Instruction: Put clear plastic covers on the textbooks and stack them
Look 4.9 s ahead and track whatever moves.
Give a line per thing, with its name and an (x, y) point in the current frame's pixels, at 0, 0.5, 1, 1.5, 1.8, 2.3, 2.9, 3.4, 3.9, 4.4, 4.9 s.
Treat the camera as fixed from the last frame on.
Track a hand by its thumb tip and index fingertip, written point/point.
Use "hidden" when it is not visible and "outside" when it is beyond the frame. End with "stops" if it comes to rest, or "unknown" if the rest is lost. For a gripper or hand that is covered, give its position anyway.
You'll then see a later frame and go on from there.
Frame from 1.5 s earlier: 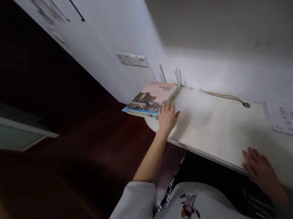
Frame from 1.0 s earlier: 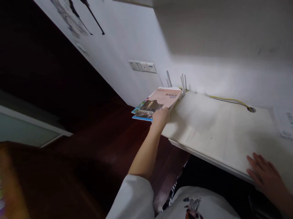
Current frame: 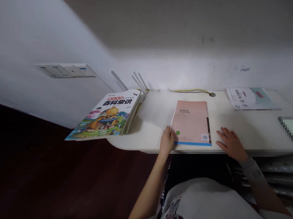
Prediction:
pink history textbook: (191, 122) (189, 123) (189, 122) (190, 122) (190, 120) (194, 121) (196, 120) (197, 120) (200, 121) (201, 122) (195, 123)
clear plastic book cover: (208, 123) (208, 123) (208, 123) (208, 123) (208, 123) (208, 123) (208, 123) (213, 120) (213, 120) stops
left hand: (173, 131)/(173, 127) (170, 135)/(170, 126) (172, 132)/(171, 126) (175, 132)/(171, 122) (168, 137)/(162, 126) (209, 128)/(213, 117) (224, 142)/(221, 129) (228, 141)/(222, 127) (233, 154)/(227, 137) (223, 126)/(220, 130) (217, 114)/(214, 108)
right hand: (218, 142)/(217, 132) (208, 143)/(205, 133) (192, 146)/(191, 142) (191, 147)/(192, 144) (194, 141)/(193, 143) (221, 133)/(224, 127) (228, 134)/(226, 129) (233, 132)/(228, 132) (232, 132)/(229, 128) (224, 134)/(225, 128) (224, 134)/(225, 128)

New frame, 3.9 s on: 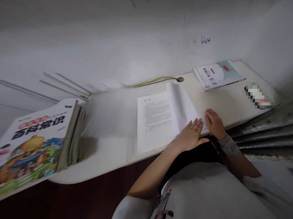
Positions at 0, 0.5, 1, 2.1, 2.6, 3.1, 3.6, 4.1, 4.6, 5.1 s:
left hand: (208, 139)/(203, 123) (195, 114)/(194, 117) (189, 101)/(186, 95) (194, 117)/(189, 107) (197, 118)/(193, 107) (197, 121)/(192, 108) (196, 120)/(194, 108) (198, 118)/(195, 106) (197, 122)/(192, 111) (192, 116)/(187, 107)
right hand: (206, 116)/(203, 112) (199, 121)/(200, 114) (199, 121)/(200, 113) (199, 121)/(200, 114) (200, 120)/(201, 113) (200, 121)/(200, 113) (198, 124)/(198, 117) (198, 126)/(198, 113) (201, 126)/(200, 115) (201, 125)/(201, 114)

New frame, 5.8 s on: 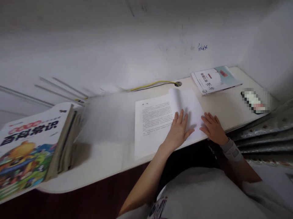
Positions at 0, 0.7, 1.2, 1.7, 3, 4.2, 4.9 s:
pink history textbook: (168, 120) (170, 122) (170, 121) (171, 121) (165, 122) (188, 114) (190, 116)
clear plastic book cover: (180, 117) (180, 119) (180, 119) (181, 118) (167, 122) stops
left hand: (192, 130)/(188, 115) (187, 137)/(192, 131) (190, 137)/(196, 131) (194, 135)/(199, 129) (128, 135)/(129, 134) (172, 127)/(168, 118) (175, 128)/(170, 119)
right hand: (200, 128)/(201, 117) (199, 129)/(199, 121) (200, 130)/(198, 121) (200, 129)/(199, 120) (174, 145)/(170, 139) (204, 112)/(203, 111) (209, 114)/(208, 111)

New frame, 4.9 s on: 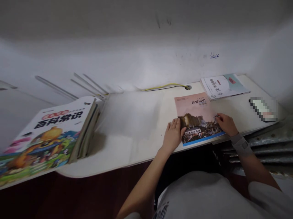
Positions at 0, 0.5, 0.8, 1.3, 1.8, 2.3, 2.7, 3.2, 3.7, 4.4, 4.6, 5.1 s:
pink history textbook: (198, 118) (196, 118) (197, 118) (196, 118) (194, 119) (193, 119) (189, 118) (185, 119) (184, 119) (183, 120) stops
clear plastic book cover: (179, 123) (179, 123) (179, 123) (179, 123) (179, 123) (179, 123) (175, 123) (173, 123) stops
left hand: (183, 128)/(178, 119) (182, 130)/(178, 123) (181, 129)/(177, 122) (183, 130)/(177, 121) (183, 130)/(177, 122) (181, 130)/(176, 120) (159, 138)/(153, 131) (154, 138)/(153, 131) (157, 141)/(158, 132) (154, 142)/(158, 133) (155, 142)/(160, 134) (161, 145)/(155, 131)
right hand: (216, 117)/(215, 115) (218, 120)/(216, 121) (217, 121)/(215, 120) (219, 122)/(216, 118) (208, 144)/(213, 130) (195, 133)/(194, 119) (176, 142)/(171, 140) (164, 150)/(159, 145) (163, 99)/(163, 88) (161, 102)/(162, 94) (167, 146)/(161, 133) (164, 150)/(161, 132)

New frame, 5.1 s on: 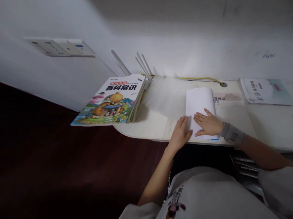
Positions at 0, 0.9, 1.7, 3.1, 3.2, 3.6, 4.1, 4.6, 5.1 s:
pink history textbook: (216, 113) (216, 113) (217, 115) (209, 116) (208, 115) (208, 116) (208, 115) (209, 116) (234, 119)
clear plastic book cover: (206, 114) (206, 114) (208, 116) (205, 115) (204, 116) (205, 116) (206, 115) (208, 116) (233, 118)
left hand: (191, 131)/(189, 117) (181, 134)/(180, 123) (204, 142)/(204, 129) (193, 135)/(197, 125) (191, 135)/(196, 124) (194, 137)/(199, 127) (191, 137)/(194, 128) (166, 127)/(163, 114) (228, 101)/(224, 88)
right hand: (194, 136)/(192, 120) (192, 152)/(185, 135) (212, 98)/(209, 92) (200, 102)/(200, 93) (199, 102)/(200, 93) (199, 103)/(201, 94) (196, 106)/(198, 96) (191, 142)/(193, 123) (216, 135)/(224, 120)

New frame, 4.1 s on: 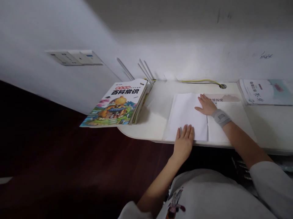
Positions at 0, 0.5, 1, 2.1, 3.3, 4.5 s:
pink history textbook: (207, 117) (208, 117) (231, 120) (221, 127) (219, 123) (221, 122)
clear plastic book cover: (205, 117) (207, 117) (229, 119) (221, 126) (219, 122) (221, 122)
left hand: (190, 138)/(193, 129) (166, 128)/(163, 116) (222, 102)/(219, 89) (203, 109)/(196, 109) (209, 110)/(205, 100) (208, 110)/(203, 103)
right hand: (195, 108)/(197, 98) (190, 144)/(192, 124) (214, 136)/(222, 121) (254, 127)/(251, 116) (239, 104)/(237, 103) (230, 110)/(232, 104)

